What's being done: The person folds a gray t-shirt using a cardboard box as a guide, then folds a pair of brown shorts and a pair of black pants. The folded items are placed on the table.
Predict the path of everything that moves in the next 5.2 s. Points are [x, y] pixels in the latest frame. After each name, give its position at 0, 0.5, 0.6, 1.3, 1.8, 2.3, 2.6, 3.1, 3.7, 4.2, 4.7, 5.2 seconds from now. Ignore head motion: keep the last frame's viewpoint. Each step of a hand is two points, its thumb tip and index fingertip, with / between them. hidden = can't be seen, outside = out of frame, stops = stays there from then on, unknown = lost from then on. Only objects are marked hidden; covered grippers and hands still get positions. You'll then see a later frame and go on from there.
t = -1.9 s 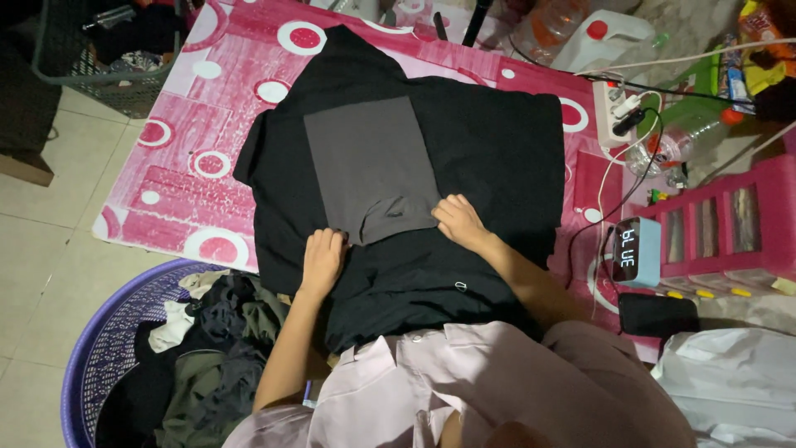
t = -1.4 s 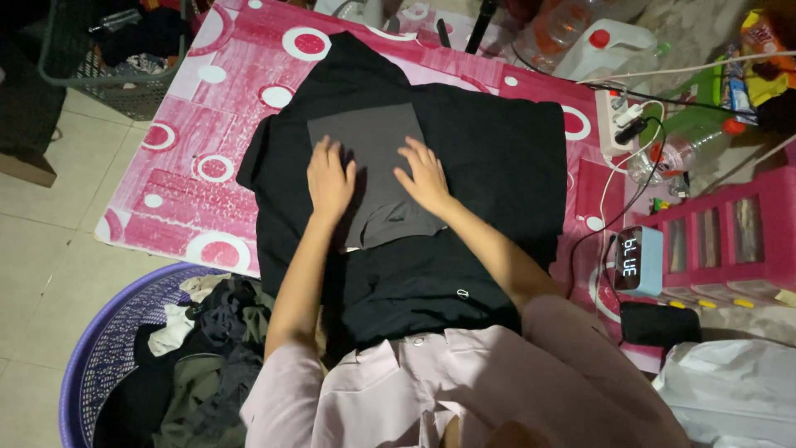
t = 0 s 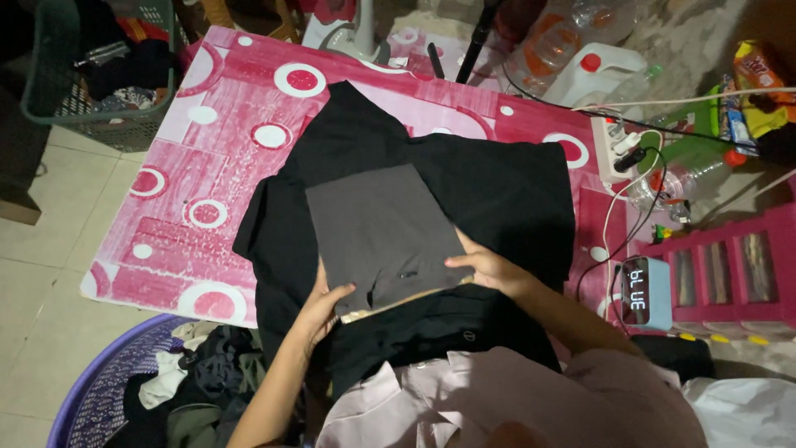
gray t-shirt: [386, 236] [393, 254] [385, 239] [386, 231] [384, 231] [381, 236] [381, 236] [381, 236] [380, 234] [312, 210] [212, 214] [222, 217]
cardboard sheet: [396, 302] [392, 156] hidden hidden hidden hidden hidden [404, 166] [366, 162] [329, 128] [219, 137] [281, 73]
left hand: [356, 291]/[335, 251] [308, 187]/[343, 193] [320, 184]/[348, 192] [330, 294]/[326, 297] [328, 295]/[330, 300] [397, 318]/[392, 285] [423, 312]/[422, 275] [424, 315]/[421, 279] [354, 298]/[350, 296] [252, 261]/[249, 263] [154, 271]/[159, 283] [155, 273]/[157, 284]
right hand: [449, 266]/[440, 229] [473, 167]/[437, 181] [450, 171]/[423, 182] [439, 292]/[449, 290] [440, 297]/[447, 298] [427, 270]/[433, 262] [388, 196]/[388, 180] [359, 181]/[352, 162] [384, 179]/[401, 162] [345, 155]/[352, 155] [252, 146]/[261, 144] [349, 28]/[352, 20]

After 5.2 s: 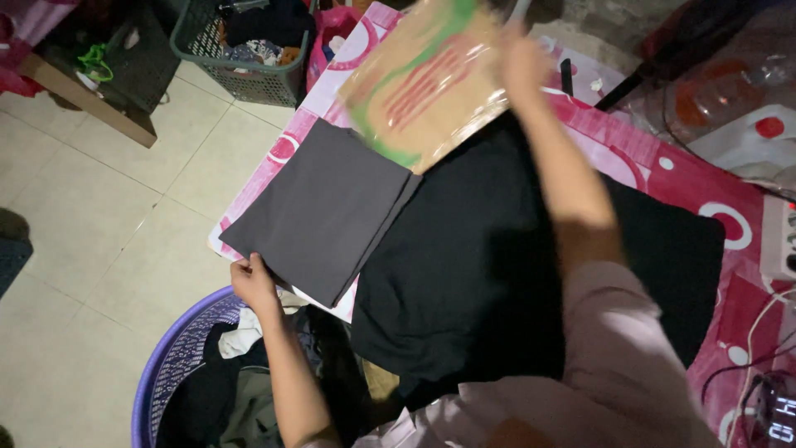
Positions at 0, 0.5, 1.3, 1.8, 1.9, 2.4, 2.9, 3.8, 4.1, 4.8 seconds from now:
gray t-shirt: [321, 209] [328, 210] [335, 208] [328, 199] [323, 201] [310, 182] [308, 200] stops
cardboard sheet: [425, 81] [626, 245] [638, 244] [638, 244] [638, 244] [638, 244] [638, 244] outside outside outside
left hand: [251, 253]/[250, 263] [294, 166]/[291, 150] [329, 122]/[319, 118] [309, 110]/[292, 109] [301, 114]/[281, 106] [343, 224]/[330, 196] [374, 211]/[354, 184] [497, 307]/[496, 273] [478, 286]/[475, 256] [522, 364]/[518, 332]
right hand: [512, 47]/[516, 38] [614, 184]/[621, 182] [400, 171]/[412, 172] [394, 151]/[408, 149] [387, 145]/[400, 138] [345, 156]/[337, 127] [365, 164]/[359, 133] outside outside [636, 368]/[651, 347]

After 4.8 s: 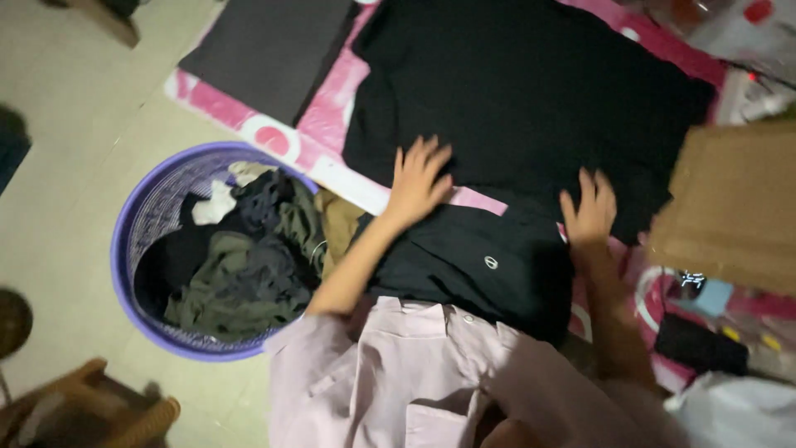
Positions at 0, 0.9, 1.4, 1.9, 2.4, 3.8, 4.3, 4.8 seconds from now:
brown shorts: [336, 224] [336, 224] [336, 224] [336, 224] [336, 224] [470, 136] [538, 189] [428, 192]
black pants: [473, 268] [473, 268] [431, 259] [265, 238] [192, 282] stops
left hand: [448, 179]/[444, 147] [286, 261]/[270, 264] [341, 239]/[316, 213] [150, 270]/[134, 255] [299, 260]/[262, 239] [471, 200]/[480, 180] outside outside
right hand: [561, 200]/[574, 176] [487, 266]/[503, 225] [479, 254]/[478, 245] [417, 208]/[412, 189] [422, 288]/[420, 249] [532, 263]/[549, 249] outside [471, 150]/[467, 106]

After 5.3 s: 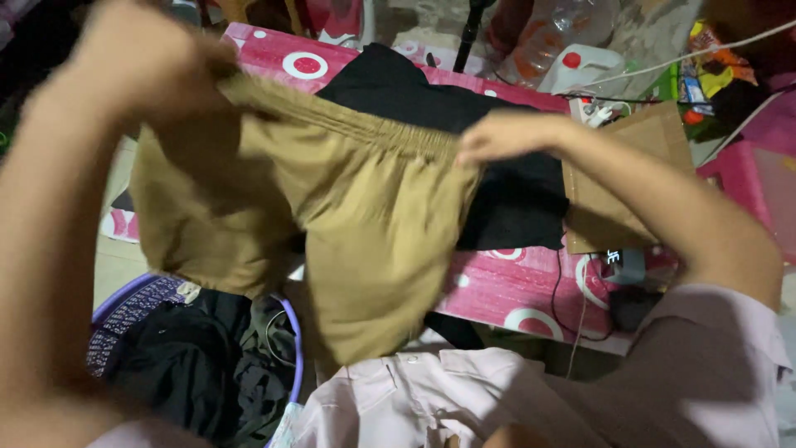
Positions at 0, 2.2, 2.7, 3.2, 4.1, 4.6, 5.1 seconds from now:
brown shorts: [317, 199] [498, 124] [516, 124] [507, 192] [413, 219] [396, 203] [396, 202]
left hand: [239, 110]/[220, 73] [406, 210]/[420, 178] [439, 202]/[421, 172] [318, 208]/[304, 213] [299, 249]/[298, 240] [297, 165]/[295, 167] [294, 170]/[291, 170]

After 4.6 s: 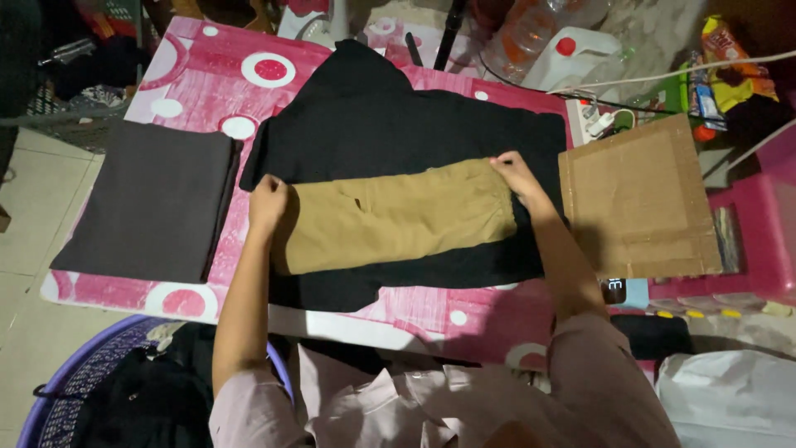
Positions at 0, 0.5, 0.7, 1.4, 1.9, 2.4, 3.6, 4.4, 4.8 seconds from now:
brown shorts: [392, 218] [392, 218] [392, 207] [394, 204] [394, 204] [512, 152] [429, 205] [442, 217] [369, 247]
left hand: [280, 180]/[278, 182] [278, 186]/[275, 186] [276, 175]/[272, 169] [355, 208]/[336, 183] [386, 232]/[390, 206] [486, 182]/[473, 151] [424, 263]/[412, 234] [402, 210]/[403, 202] [322, 244]/[318, 226]
right hand: [492, 161]/[497, 158] [500, 162]/[502, 167] [494, 156]/[498, 158] [431, 224]/[428, 194] [425, 239]/[411, 219] [482, 202]/[504, 173] [482, 188]/[477, 185] [445, 283]/[430, 283] [394, 219]/[366, 216]

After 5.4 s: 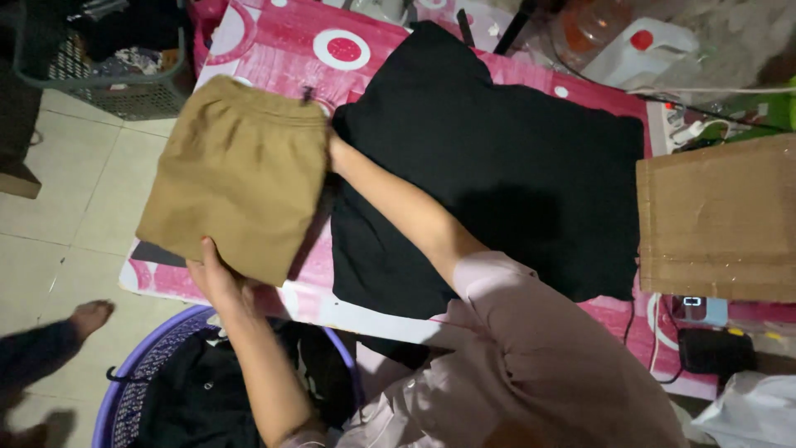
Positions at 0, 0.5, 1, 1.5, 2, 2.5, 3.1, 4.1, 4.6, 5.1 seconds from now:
gray t-shirt: [152, 254] [208, 262] [265, 270] [346, 275] [340, 281] [349, 281] [355, 289] stops
brown shorts: [239, 180] [241, 192] [299, 204] [311, 200] [310, 205] [329, 210] [313, 226] [306, 223] stops
left hand: [212, 240]/[198, 227] [164, 251]/[150, 243] [363, 296]/[338, 288] [240, 251]/[217, 250] [257, 212]/[239, 203] [267, 218]/[269, 199] [263, 253]/[231, 217] [285, 262]/[255, 236] [307, 275]/[317, 243] [307, 274]/[312, 244]
right hand: [301, 115]/[280, 125] [367, 230]/[361, 205] [436, 193]/[432, 170] [396, 212]/[396, 215] [377, 213]/[371, 204] [388, 223]/[382, 209] [376, 239]/[372, 215] [395, 225]/[375, 226] [379, 265]/[386, 230] [395, 254]/[393, 220]

